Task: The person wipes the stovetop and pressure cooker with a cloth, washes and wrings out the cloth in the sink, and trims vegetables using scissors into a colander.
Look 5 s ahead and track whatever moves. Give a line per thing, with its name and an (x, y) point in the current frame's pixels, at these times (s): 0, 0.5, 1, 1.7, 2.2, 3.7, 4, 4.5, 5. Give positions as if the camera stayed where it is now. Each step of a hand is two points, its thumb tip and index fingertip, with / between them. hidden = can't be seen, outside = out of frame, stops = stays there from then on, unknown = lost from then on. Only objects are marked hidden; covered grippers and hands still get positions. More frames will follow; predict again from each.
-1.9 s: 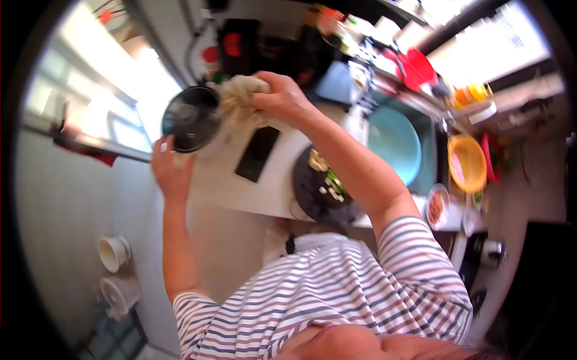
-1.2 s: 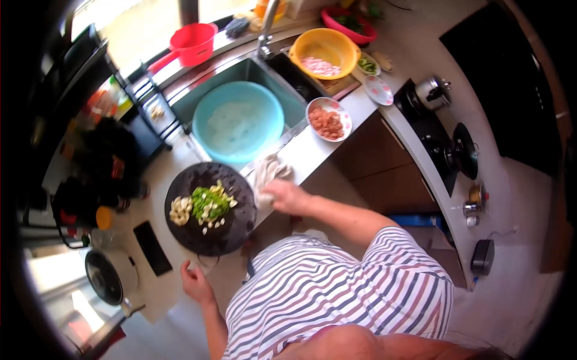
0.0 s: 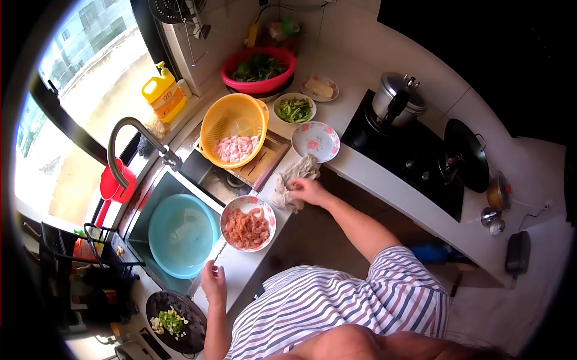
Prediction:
beige cleaning cloth: (294, 183) (300, 173) (300, 173) (300, 173) (246, 204) (212, 280) (223, 266) (225, 273) (216, 272)
floral bowl of sliced meat: (248, 223) (247, 223) (302, 147) (316, 139) stops
empty floral bowl: (316, 142) (319, 137) (357, 151) (365, 165) (310, 179) (285, 182) stops
left hand: (220, 270)/(212, 263) (234, 241)/(236, 239) (285, 160)/(286, 160) (303, 148)/(303, 151) (274, 221)/(270, 210) (239, 259)/(229, 255) (209, 274)/(200, 267) (228, 267)/(217, 259) (224, 240)/(216, 234)
right hand: (296, 190)/(294, 184) (334, 149)/(331, 151) (368, 167)/(364, 168) (378, 180)/(374, 181) (332, 186)/(329, 188) (304, 186)/(304, 189) (262, 107)/(261, 108) outside outside

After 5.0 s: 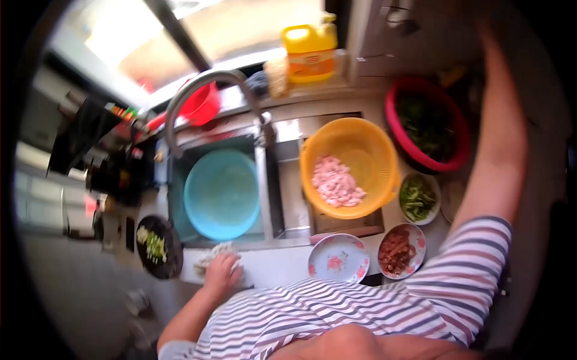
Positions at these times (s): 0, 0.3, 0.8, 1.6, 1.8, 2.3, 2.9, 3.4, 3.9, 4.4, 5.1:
pink colander of leafy greens: (426, 123) (426, 123) (426, 123) (426, 121) (427, 122) (451, 128) (204, 276) (199, 270) stops
orange-handled scissors: (517, 41) (533, 72) (461, 165) (467, 149) (463, 160) (496, 177) (243, 319) (228, 306) (238, 320) (166, 324) (171, 321)
peeled garlic clove: hidden hidden hidden hidden hidden hidden hidden (139, 239) (132, 246) (162, 286) (178, 297)
left hand: (239, 270)/(238, 260) (241, 267)/(239, 260) (238, 275)/(237, 269) (239, 283)/(237, 279) (236, 284)/(235, 279) (218, 281)/(216, 277) (139, 249)/(135, 243) (141, 242)/(139, 240) (130, 245)/(131, 243) (161, 289)/(164, 282) (176, 300)/(179, 297)
right hand: (463, 5)/(466, 6) (518, 51)/(515, 54) (462, 153)/(465, 162) (465, 141)/(470, 145) (459, 146)/(457, 144) (496, 161)/(492, 158) (255, 305)/(262, 287) (236, 290)/(240, 293) (256, 314)/(262, 316) (180, 321)/(177, 311) (186, 320)/(186, 312)

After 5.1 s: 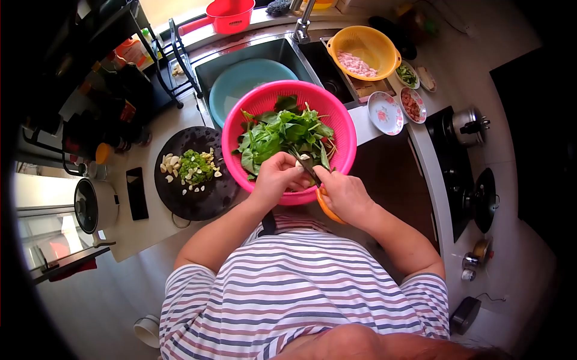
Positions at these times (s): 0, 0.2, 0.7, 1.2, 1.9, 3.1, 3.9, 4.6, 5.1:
orange-handled scissors: (320, 187) (319, 190) (316, 183) (321, 186) (320, 187) (326, 188) (332, 189) (333, 187) (337, 188)
peeled garlic clove: hidden hidden hidden hidden (164, 169) (296, 161) (306, 168) (304, 184) (303, 173)
left hand: (300, 166)/(299, 165) (294, 170)/(295, 167) (292, 163)/(297, 161) (294, 173)/(290, 164) (162, 170)/(159, 167) (297, 161)/(295, 159) (305, 171)/(305, 167) (295, 172)/(297, 169) (303, 181)/(302, 180)
right hand: (323, 190)/(323, 172) (323, 194)/(321, 176) (320, 187)/(319, 172) (321, 185)/(322, 173) (322, 188)/(321, 174) (331, 196)/(332, 184) (334, 196)/(336, 184) (335, 190)/(340, 184) (338, 192)/(343, 184)

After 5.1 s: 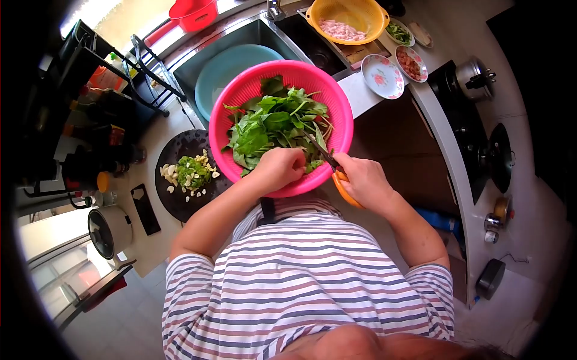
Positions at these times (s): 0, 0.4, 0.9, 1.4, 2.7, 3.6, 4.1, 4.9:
orange-handled scissors: (337, 171) (325, 175) (320, 183) (331, 177) (329, 165) (327, 170) (328, 173) (319, 167)
peeled garlic clove: (296, 161) (292, 152) (288, 152) hidden hidden hidden hidden hidden
peeled garlic clove: hidden hidden hidden (162, 183) (295, 146) hidden hidden hidden
peeled garlic clove: hidden hidden hidden hidden hidden hidden (168, 180) (291, 146)
left hand: (300, 167)/(299, 166) (286, 152)/(286, 147) (288, 154)/(288, 154) (166, 183)/(162, 179) (290, 146)/(291, 143) (242, 165)/(238, 160) (174, 185)/(170, 185) (285, 152)/(288, 144)
right hand: (338, 175)/(343, 166) (330, 183)/(328, 166) (324, 186)/(318, 169) (334, 180)/(329, 167) (331, 171)/(331, 156) (329, 174)/(328, 163) (330, 177)/(327, 164) (325, 173)/(319, 152)

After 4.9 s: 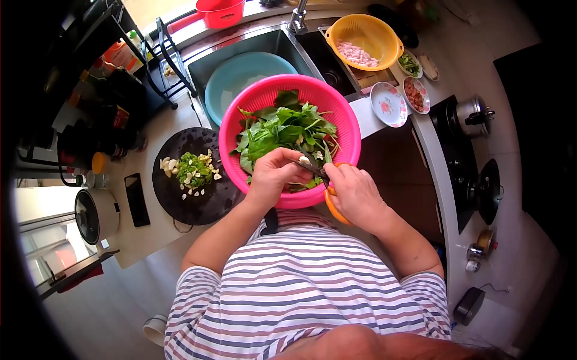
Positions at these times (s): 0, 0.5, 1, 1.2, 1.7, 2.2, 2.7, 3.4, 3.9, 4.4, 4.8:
orange-handled scissors: (328, 184) (334, 181) (343, 185) (342, 186) (341, 186) (338, 186) (336, 181) (335, 183) (336, 184) (337, 189) (341, 185)
peeled garlic clove: hidden hidden hidden hidden hidden (268, 161) (316, 154) (312, 155) (312, 158) (310, 157) hidden
left hand: (298, 165)/(301, 158) (297, 166)/(298, 159) (169, 161)/(169, 158) (176, 165)/(176, 163) (174, 164)/(174, 162) (261, 165)/(263, 155) (311, 158)/(312, 152) (306, 158)/(307, 153) (309, 162)/(309, 155) (307, 163)/(305, 160) (180, 165)/(178, 150)
right hand: (332, 190)/(331, 170) (336, 185)/(341, 178) (344, 188)/(342, 174) (345, 189)/(341, 174) (343, 191)/(340, 174) (339, 190)/(338, 171) (341, 190)/(340, 171) (339, 190)/(340, 175) (341, 192)/(341, 176) (338, 195)/(339, 182) (346, 191)/(341, 172)

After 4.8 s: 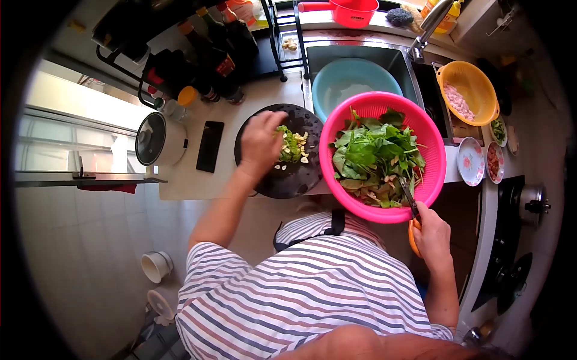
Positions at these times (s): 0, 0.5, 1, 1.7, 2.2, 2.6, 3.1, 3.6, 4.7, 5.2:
pink colander of leafy greens: (382, 157) (382, 157) (382, 157) (383, 157) (389, 159) (511, 105) (509, 85) (500, 84) stops
orange-handled scissors: (415, 216) (412, 216) (411, 214) (437, 196) (451, 193) (541, 165) (523, 116) (525, 133) (505, 145) (504, 146)
handful of peeled garlic cloves: (262, 129) (262, 130) (265, 113) (257, 103) (240, 102) (285, 93) (436, 134) (493, 132) (503, 128) (503, 128)
left hand: (281, 133)/(287, 119) (262, 133)/(265, 121) (266, 115)/(265, 110) (263, 104)/(261, 102) (248, 98)/(247, 96) (283, 84)/(289, 86) (436, 129)/(434, 127) (494, 128)/(492, 132) (505, 131)/(505, 132) (505, 132)/(505, 133)
right hand: (416, 223)/(419, 205) (411, 223)/(418, 204) (411, 220)/(414, 202) (428, 191)/(442, 190) (441, 189)/(445, 188) (534, 153)/(534, 152) (520, 111)/(522, 113) (526, 125)/(522, 128) (506, 146)/(507, 146) (506, 147)/(506, 146)

